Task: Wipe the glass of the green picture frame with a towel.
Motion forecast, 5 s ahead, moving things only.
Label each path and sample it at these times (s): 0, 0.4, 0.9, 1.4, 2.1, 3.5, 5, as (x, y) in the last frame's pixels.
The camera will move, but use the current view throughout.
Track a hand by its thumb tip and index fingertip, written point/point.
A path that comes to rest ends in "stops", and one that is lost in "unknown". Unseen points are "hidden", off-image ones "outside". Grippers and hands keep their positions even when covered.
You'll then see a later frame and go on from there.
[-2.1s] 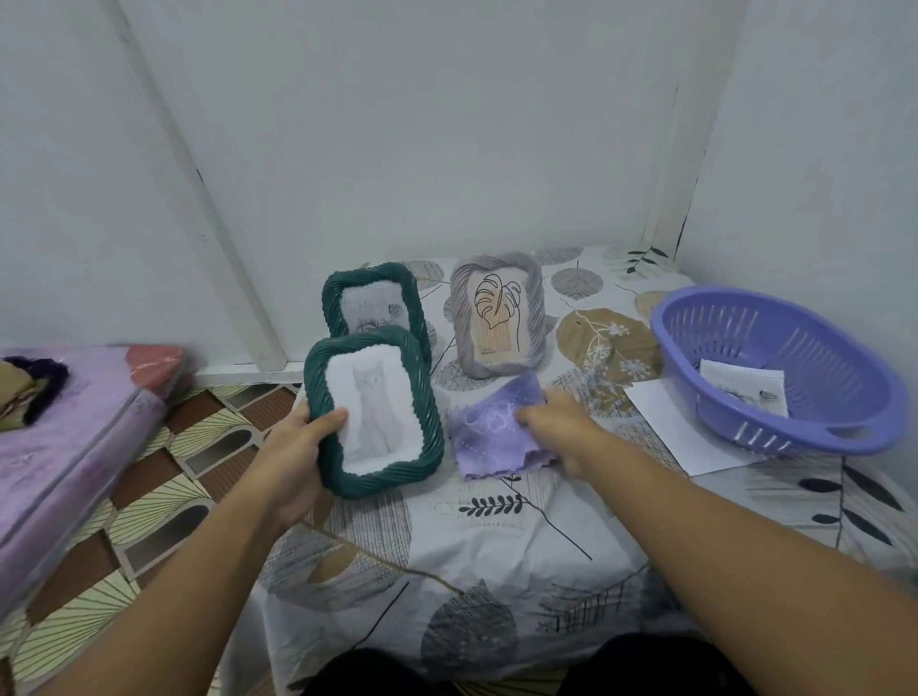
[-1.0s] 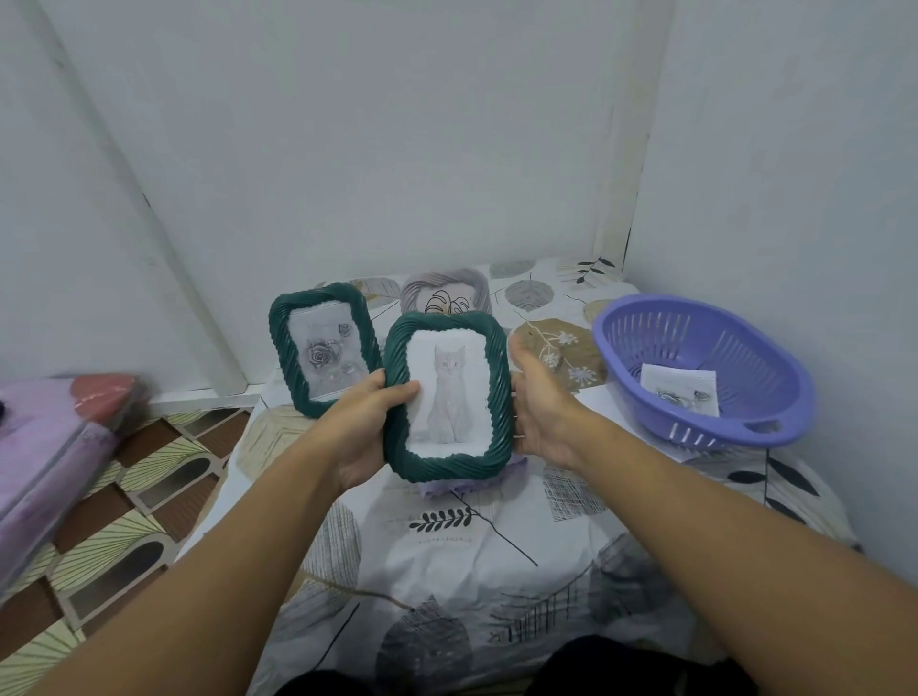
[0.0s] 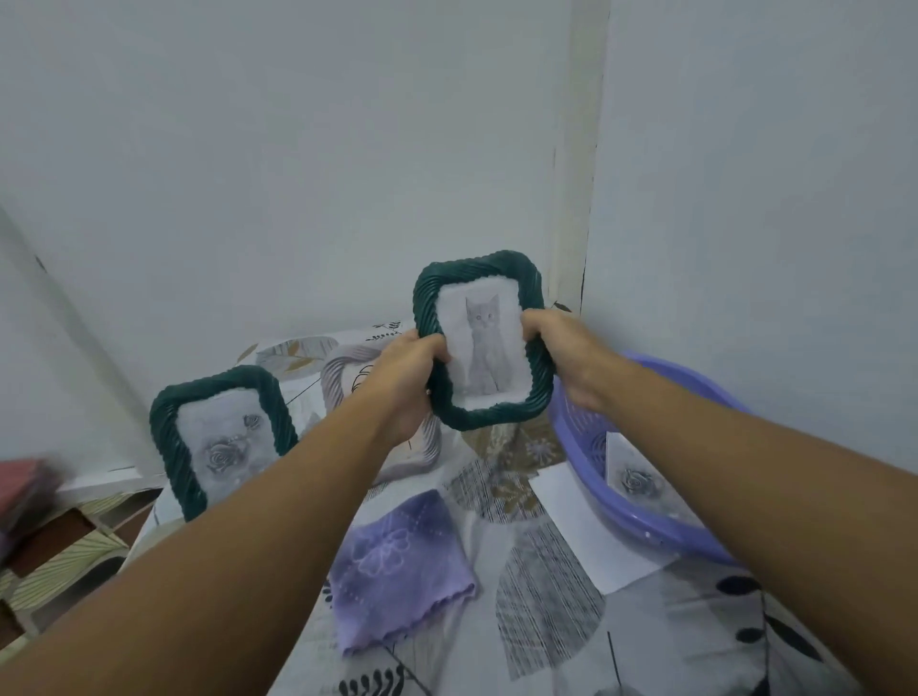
green picture frame with cat drawing: (483, 340) (495, 338) (502, 376) (500, 378) (503, 379) (496, 396) (496, 396)
purple towel: (400, 568) (400, 568) (400, 568) (400, 568) (400, 568) (394, 568) (205, 663)
left hand: (446, 363)/(458, 346) (468, 348)/(471, 335) (481, 378)/(470, 372) (472, 378)/(446, 374) (457, 335)/(449, 313) (384, 557)/(338, 566) (219, 570)/(200, 560)
right hand: (516, 342)/(530, 334) (515, 343)/(521, 334) (532, 372)/(547, 354) (541, 371)/(548, 362) (541, 355)/(553, 359) (426, 555)/(439, 553) (298, 579)/(332, 557)

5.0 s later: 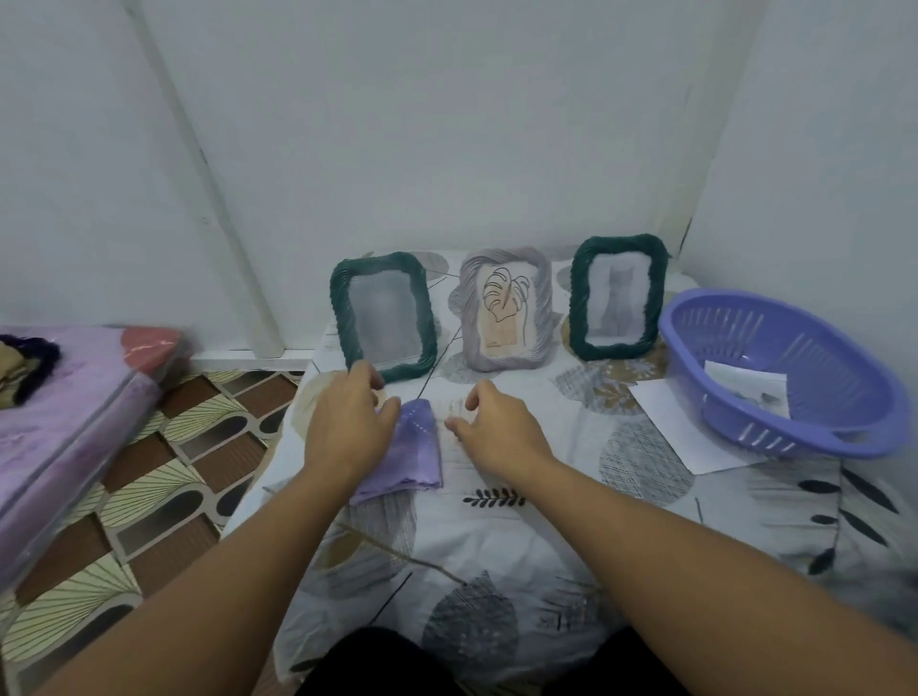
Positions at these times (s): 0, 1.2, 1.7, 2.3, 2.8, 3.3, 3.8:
white paper with rose print: (691, 429) (685, 425) (683, 420) (660, 392) (661, 316) (661, 346) (648, 338)
left hand: (393, 396)/(379, 387) (678, 423)/(651, 415) (683, 423)/(670, 415) (645, 394)/(639, 380) (640, 332)/(634, 334) (634, 329)/(627, 324) (621, 330)/(616, 333)
right hand: (449, 414)/(472, 406) (753, 422)/(772, 436) (755, 421)/(770, 436) (747, 421)/(771, 435) (665, 316)/(658, 330) (665, 332)/(658, 332) (669, 326)/(681, 326)

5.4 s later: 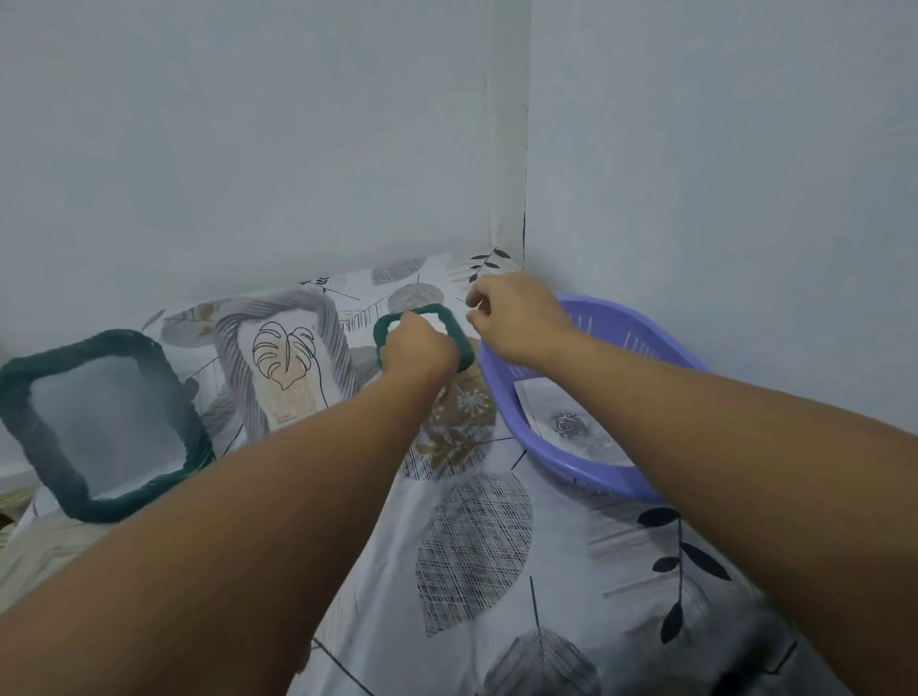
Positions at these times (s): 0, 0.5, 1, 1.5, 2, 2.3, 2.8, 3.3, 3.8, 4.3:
green picture frame with cat drawing: (423, 336) (422, 335) (421, 334) (409, 264) (415, 264) (423, 265) (431, 309) (433, 318) stops

